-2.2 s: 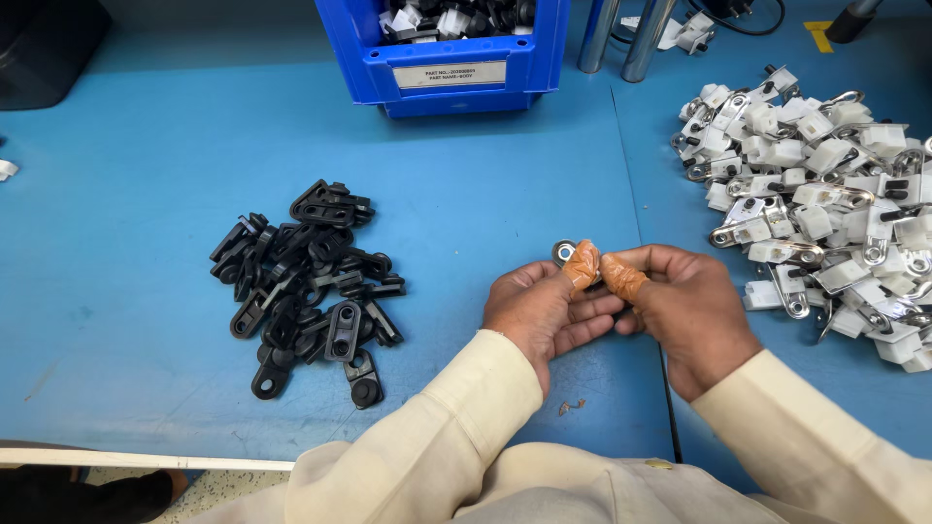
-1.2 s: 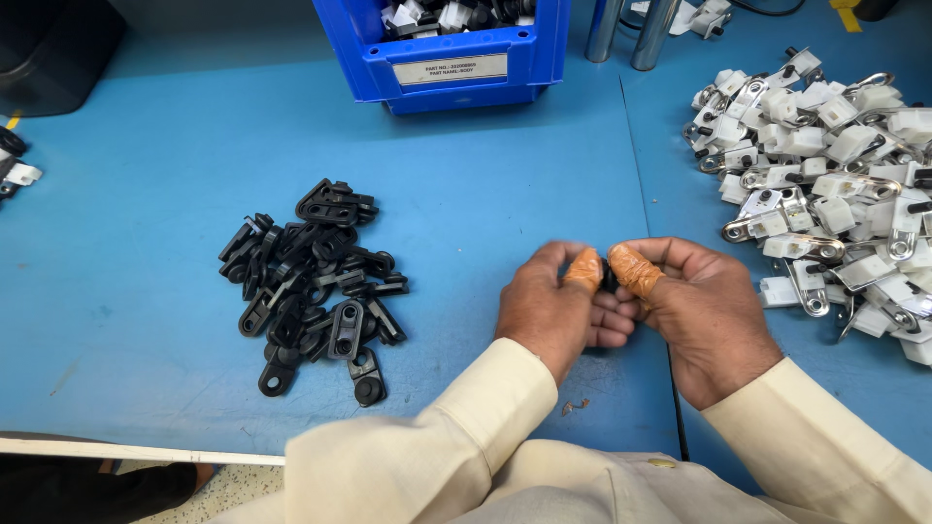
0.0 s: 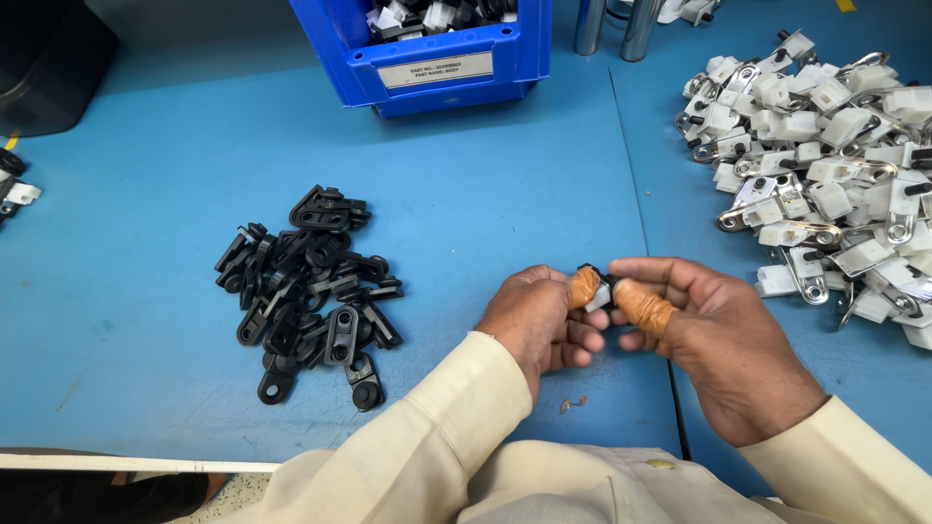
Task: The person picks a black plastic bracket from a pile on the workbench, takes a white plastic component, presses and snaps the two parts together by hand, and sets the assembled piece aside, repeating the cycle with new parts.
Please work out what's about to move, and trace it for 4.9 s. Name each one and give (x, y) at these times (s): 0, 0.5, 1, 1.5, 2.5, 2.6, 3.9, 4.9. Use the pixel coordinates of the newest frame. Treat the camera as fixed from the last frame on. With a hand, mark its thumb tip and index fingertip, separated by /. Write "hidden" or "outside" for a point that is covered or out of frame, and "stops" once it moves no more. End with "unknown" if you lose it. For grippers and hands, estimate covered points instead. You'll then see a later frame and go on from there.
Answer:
black plastic bracket: (600, 279) (610, 278) (614, 284) (625, 291) (640, 314) (640, 317) (596, 296) (631, 302)
white plastic component with metal tab: (599, 295) (611, 297) (616, 306) (620, 305) (646, 319) (646, 321) (610, 297) (642, 306)
left hand: (567, 291)/(585, 291) (577, 298)/(597, 293) (590, 305)/(598, 297) (641, 329)/(627, 278) (682, 335)/(647, 315) (689, 332)/(643, 319) (624, 323)/(604, 303) (692, 318)/(635, 306)
right hand: (632, 301)/(614, 282) (633, 312)/(625, 273) (644, 315)/(633, 294) (655, 315)/(646, 303) (703, 322)/(688, 316) (707, 321)/(691, 317) (740, 292)/(717, 269) (689, 296)/(659, 288)

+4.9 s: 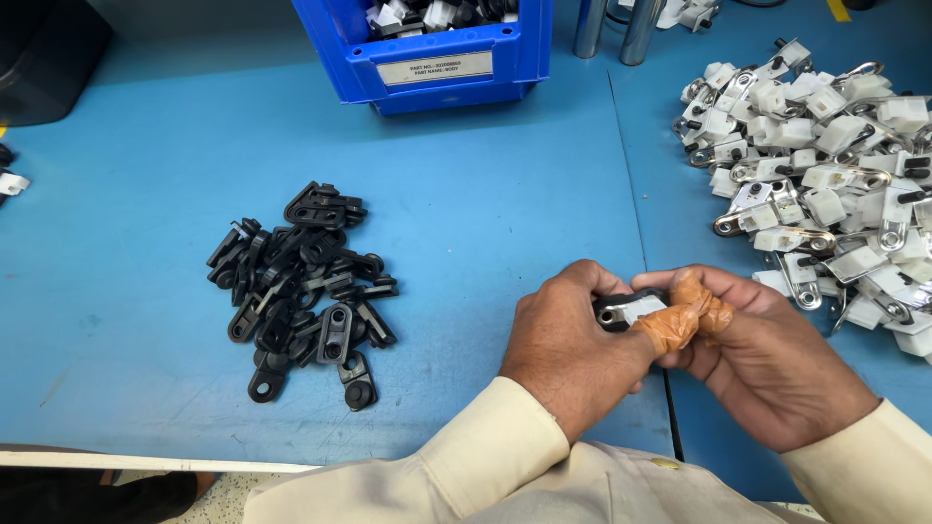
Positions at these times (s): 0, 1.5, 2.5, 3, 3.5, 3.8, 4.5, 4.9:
black plastic bracket: (626, 306) (626, 264) (603, 289) (607, 309) (605, 308) (606, 307) (607, 308) (595, 299)
white plastic component with metal tab: (636, 310) (642, 265) (616, 288) (608, 287) stops
left hand: (687, 322)/(630, 310) (646, 295)/(624, 256) (609, 320)/(601, 323) (582, 325)/(579, 314) (579, 308)/(588, 308) (584, 299)/(589, 312) (591, 286)/(590, 299) (584, 313)/(579, 317)
right hand: (683, 301)/(654, 292) (659, 267)/(655, 257) (639, 305)/(625, 270) (632, 305)/(616, 270) (617, 299)/(610, 273) (613, 297)/(612, 267) (632, 299)/(605, 265) (612, 304)/(601, 266)

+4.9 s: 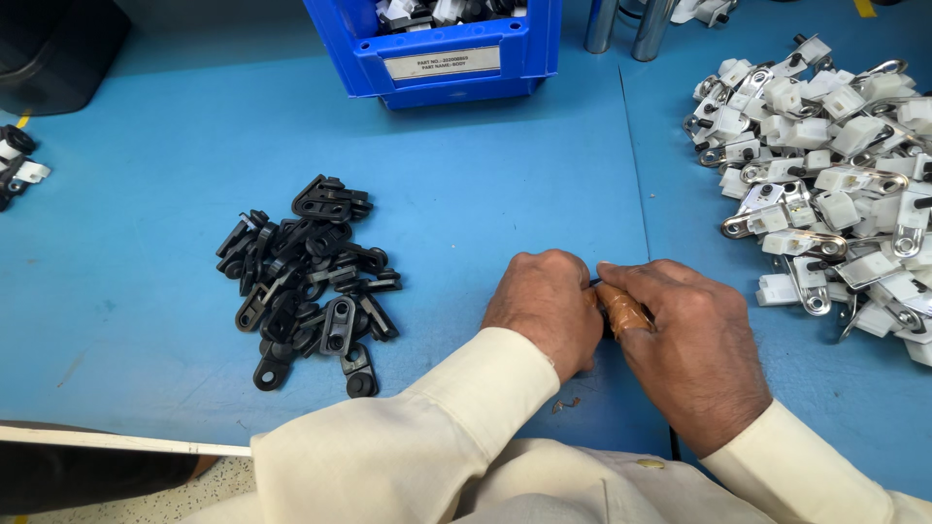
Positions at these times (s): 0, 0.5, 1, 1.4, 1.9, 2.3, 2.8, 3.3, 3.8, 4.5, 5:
black plastic bracket: (600, 298) (611, 306) (602, 300) (604, 265) (580, 266) (557, 273) (558, 263) (476, 149) hidden hidden hidden
white plastic component with metal tab: (611, 288) (613, 288) (613, 286) (608, 242) (580, 240) (566, 252) (571, 247) (487, 145) hidden hidden hidden
black plastic bracket: (326, 208) (326, 208) (326, 208) (326, 208) (326, 208) (326, 208) (326, 208) (326, 208) (326, 208) (299, 139) (490, 263)
white plastic component with metal tab: hidden hidden hidden hidden hidden hidden hidden hidden hidden (758, 71) (628, 193)
left hand: (588, 312)/(583, 316) (587, 348)/(585, 282) (563, 325)/(560, 285) (579, 275)/(590, 236) (554, 249)/(570, 235) (549, 275)/(575, 270) (534, 272)/(546, 262) (434, 247)/(454, 265) (274, 217)/(268, 205) (321, 157)/(295, 140) (484, 262)/(489, 244)
right hand: (617, 304)/(607, 266) (624, 297)/(627, 266) (621, 286)/(611, 261) (621, 259)/(616, 219) (596, 255)/(590, 211) (591, 236)/(580, 228) (575, 252)/(557, 227) (512, 144)/(504, 129) (604, 273)/(593, 258) (740, 87)/(760, 54) (659, 172)/(657, 150)

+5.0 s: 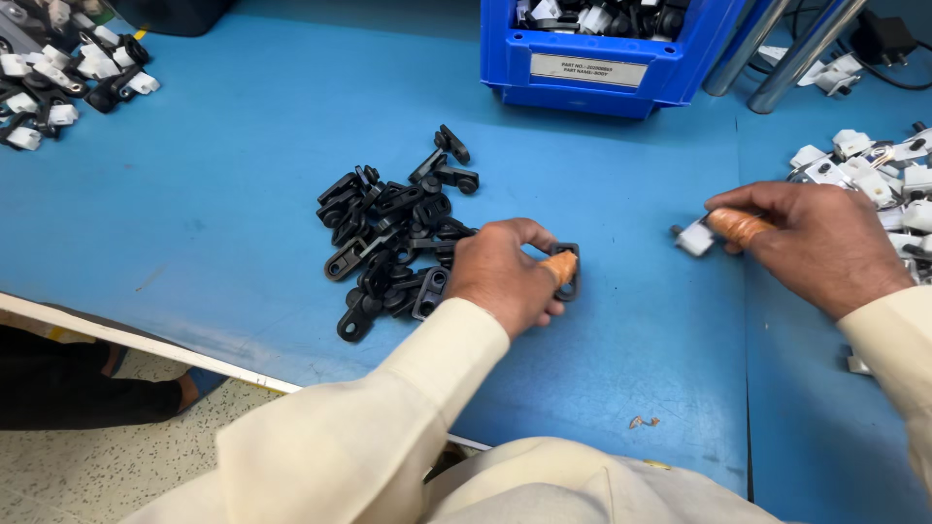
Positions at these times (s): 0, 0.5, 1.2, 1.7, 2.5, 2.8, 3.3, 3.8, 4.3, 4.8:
black plastic bracket: (565, 272) (585, 301) (599, 303) (628, 299) (608, 292) (607, 293) (603, 288) (599, 284) (595, 280) (606, 298)
white plastic component with metal tab: (696, 237) (685, 237) (645, 253) (652, 274) (629, 281) (623, 279) (619, 282) (618, 276) (605, 270) (604, 276)
left hand: (552, 270)/(558, 254) (566, 292)/(558, 283) (586, 289)/(566, 287) (616, 292)/(583, 301) (590, 294)/(581, 299) (588, 290)/(583, 313) (582, 293)/(579, 314) (598, 294)/(584, 274) (588, 304)/(582, 299) (576, 297)/(573, 302)
right hand: (736, 224)/(735, 203) (682, 267)/(675, 215) (641, 262)/(657, 235) (655, 293)/(658, 269) (642, 304)/(636, 269) (638, 296)/(632, 264) (637, 300)/(620, 267) (618, 290)/(612, 263) (618, 282)/(603, 254) (612, 291)/(604, 265)

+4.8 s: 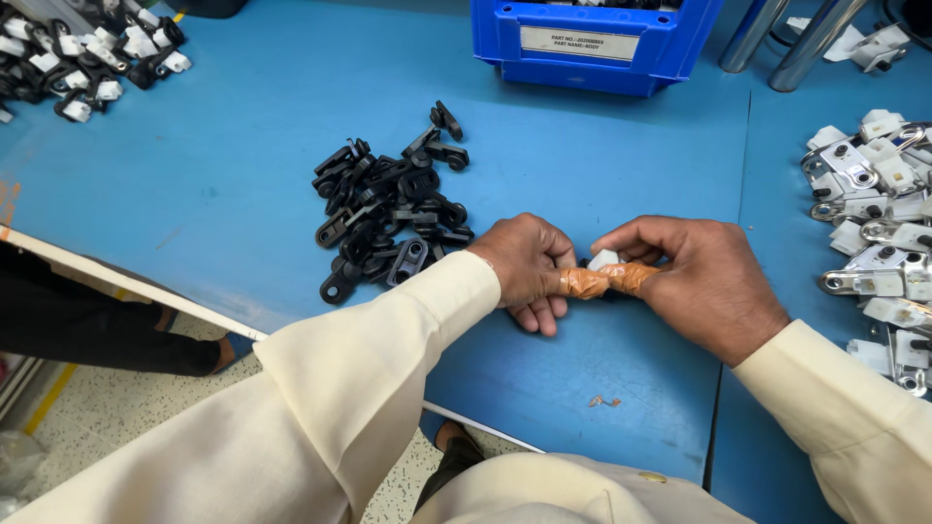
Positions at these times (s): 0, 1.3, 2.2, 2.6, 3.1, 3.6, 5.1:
black plastic bracket: (597, 282) (591, 285) (582, 263) (595, 271) (587, 280) (576, 264) (593, 272)
white plastic component with metal tab: (603, 261) (603, 275) (596, 251) (594, 246) (584, 255) (589, 249) (575, 252)
left hand: (573, 281)/(570, 286) (568, 273)/(568, 291) (590, 282)/(580, 286) (572, 277)/(577, 278) (570, 267)/(561, 269) (585, 293)/(575, 294) (580, 289)/(585, 288)
right hand: (609, 277)/(603, 250) (606, 287)/(598, 260) (620, 263)/(592, 231) (602, 251)/(588, 230) (598, 259)/(582, 232) (588, 258)/(590, 261) (595, 251)/(599, 274)

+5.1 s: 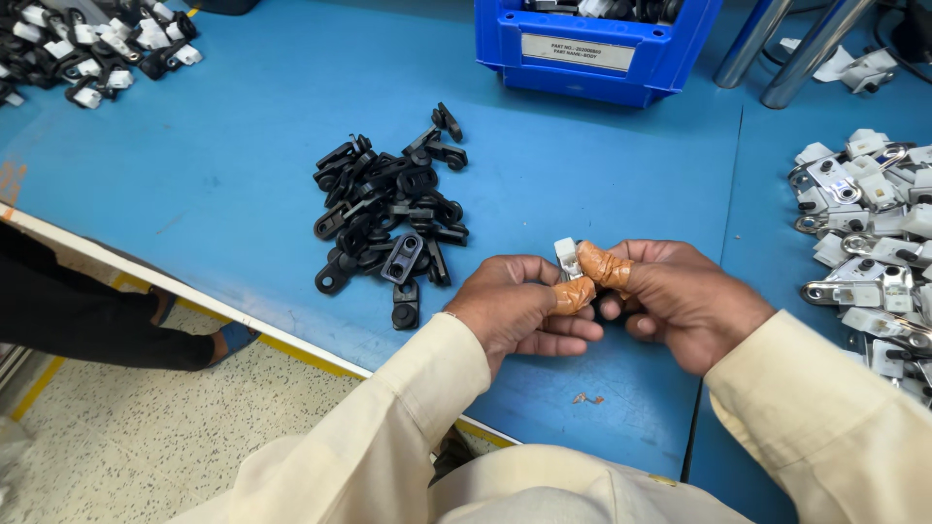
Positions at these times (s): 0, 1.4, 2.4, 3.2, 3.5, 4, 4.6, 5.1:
black plastic bracket: (585, 277) (575, 250) (602, 274) (610, 255) (614, 247) (597, 273) (578, 303) hidden
white plastic component with metal tab: (568, 256) (576, 243) (605, 273) (611, 254) (614, 245) (597, 270) (578, 297) hidden
left hand: (571, 293)/(577, 292) (573, 266)/(569, 273) (582, 265)/(592, 248) (598, 277)/(599, 267) (599, 265)/(599, 256) (620, 254)/(607, 254) (538, 253)/(530, 238) (345, 144)/(347, 131)
right hand: (588, 256)/(591, 279) (609, 271)/(598, 266) (624, 264)/(613, 275) (631, 247)/(628, 272) (659, 257)/(635, 258) (645, 250)/(632, 242) (598, 243)/(586, 254) (602, 277)/(590, 265)

